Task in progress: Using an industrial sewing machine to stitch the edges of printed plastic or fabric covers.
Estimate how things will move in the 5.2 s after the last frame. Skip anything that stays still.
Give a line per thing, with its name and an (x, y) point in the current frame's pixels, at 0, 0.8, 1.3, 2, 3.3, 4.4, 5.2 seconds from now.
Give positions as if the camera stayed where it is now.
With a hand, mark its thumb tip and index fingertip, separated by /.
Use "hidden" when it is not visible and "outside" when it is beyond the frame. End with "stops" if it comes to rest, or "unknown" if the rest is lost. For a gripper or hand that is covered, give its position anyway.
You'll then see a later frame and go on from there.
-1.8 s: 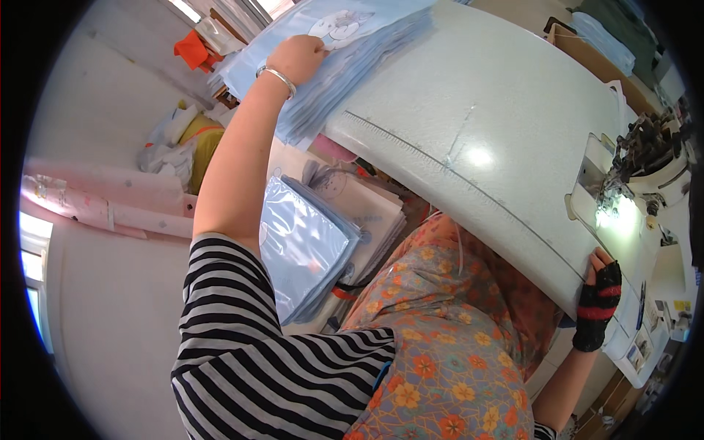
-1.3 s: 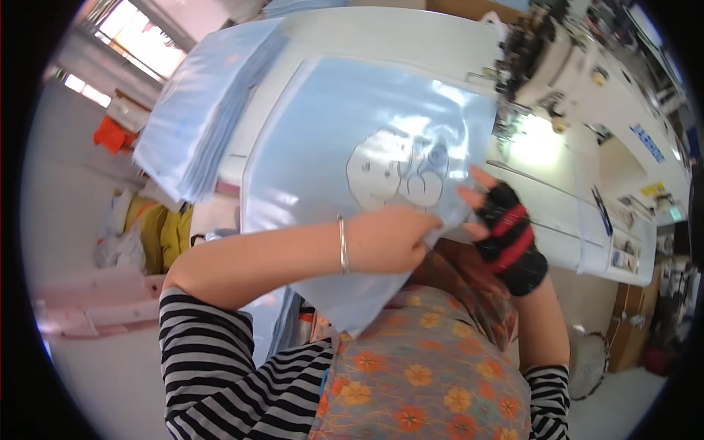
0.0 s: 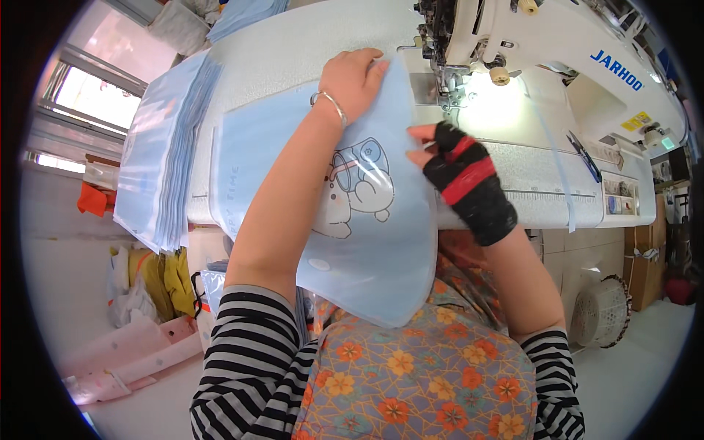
light blue cover with puppy print: (330, 185) (329, 183) (351, 195) (354, 186) (359, 146) (355, 99) (337, 74)
left hand: (385, 63)/(378, 56) (386, 74)/(381, 68) (444, 144)/(441, 111) (445, 127)/(443, 97) (415, 265)/(428, 223) (281, 187)/(297, 162) (299, 161)/(309, 138)
right hand: (414, 157)/(414, 134) (398, 164)/(399, 162) (449, 208)/(440, 200) (449, 250)/(448, 227) (440, 258)/(432, 228) (440, 214)/(448, 168) (433, 158)/(438, 111)

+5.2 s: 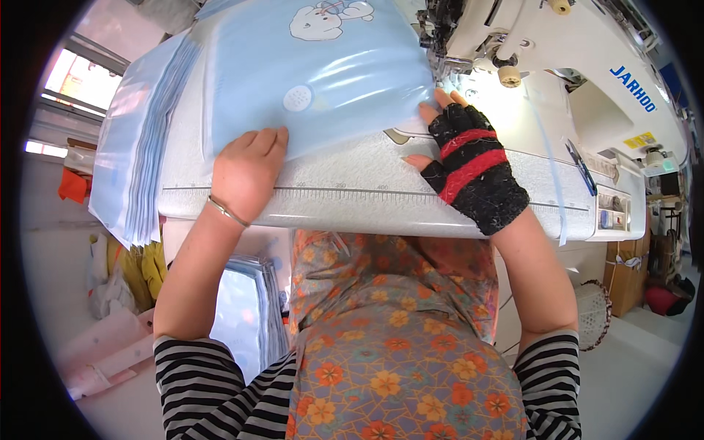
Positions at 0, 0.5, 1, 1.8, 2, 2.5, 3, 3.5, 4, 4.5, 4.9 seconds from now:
light blue cover with puppy print: (317, 60) (290, 97) (303, 146) (315, 92) (315, 68) (299, 75) (300, 146) (328, 160) (331, 130) (325, 73) (331, 36)
left hand: (271, 155)/(282, 131) (312, 225)/(320, 195) (408, 262)/(416, 243) (229, 185)/(248, 152) (228, 154)/(250, 125) (248, 188)/(262, 162) (338, 288)/(348, 259) (325, 279)/(318, 244) (216, 214)/(202, 189) (218, 139)/(213, 118) (227, 90)/(226, 76)
right hand: (417, 156)/(427, 106) (423, 150)/(423, 106) (445, 200)/(431, 175) (445, 204)/(425, 177) (429, 171)/(425, 141) (421, 150)/(431, 109) (437, 143)/(433, 114) (442, 146)/(438, 119) (445, 158)/(438, 136) (437, 161)/(440, 135) (432, 156)/(436, 116)

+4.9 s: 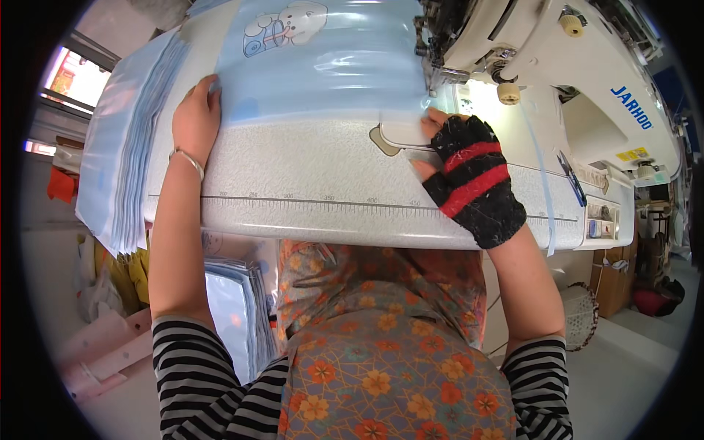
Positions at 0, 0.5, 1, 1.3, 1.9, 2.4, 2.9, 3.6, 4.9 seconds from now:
light blue cover with puppy print: (324, 38) (324, 31) (289, 65) (287, 183) (294, 178) (289, 99) (302, 44) (273, 26) (193, 305)
left hand: (215, 91)/(215, 76) (206, 111)/(220, 90) (197, 198)/(205, 180) (369, 335)/(385, 323) (413, 289)/(426, 275) (414, 207)/(432, 186) (404, 127)/(419, 118) (358, 80)/(349, 44) (220, 352)/(214, 340)
right hand: (424, 166)/(430, 126) (425, 166)/(428, 129) (416, 174)/(412, 145) (459, 133)/(456, 105) (452, 145)/(434, 127) (456, 148)/(433, 132) (455, 140)/(436, 120) (465, 141)/(448, 126) (471, 110)/(459, 96)

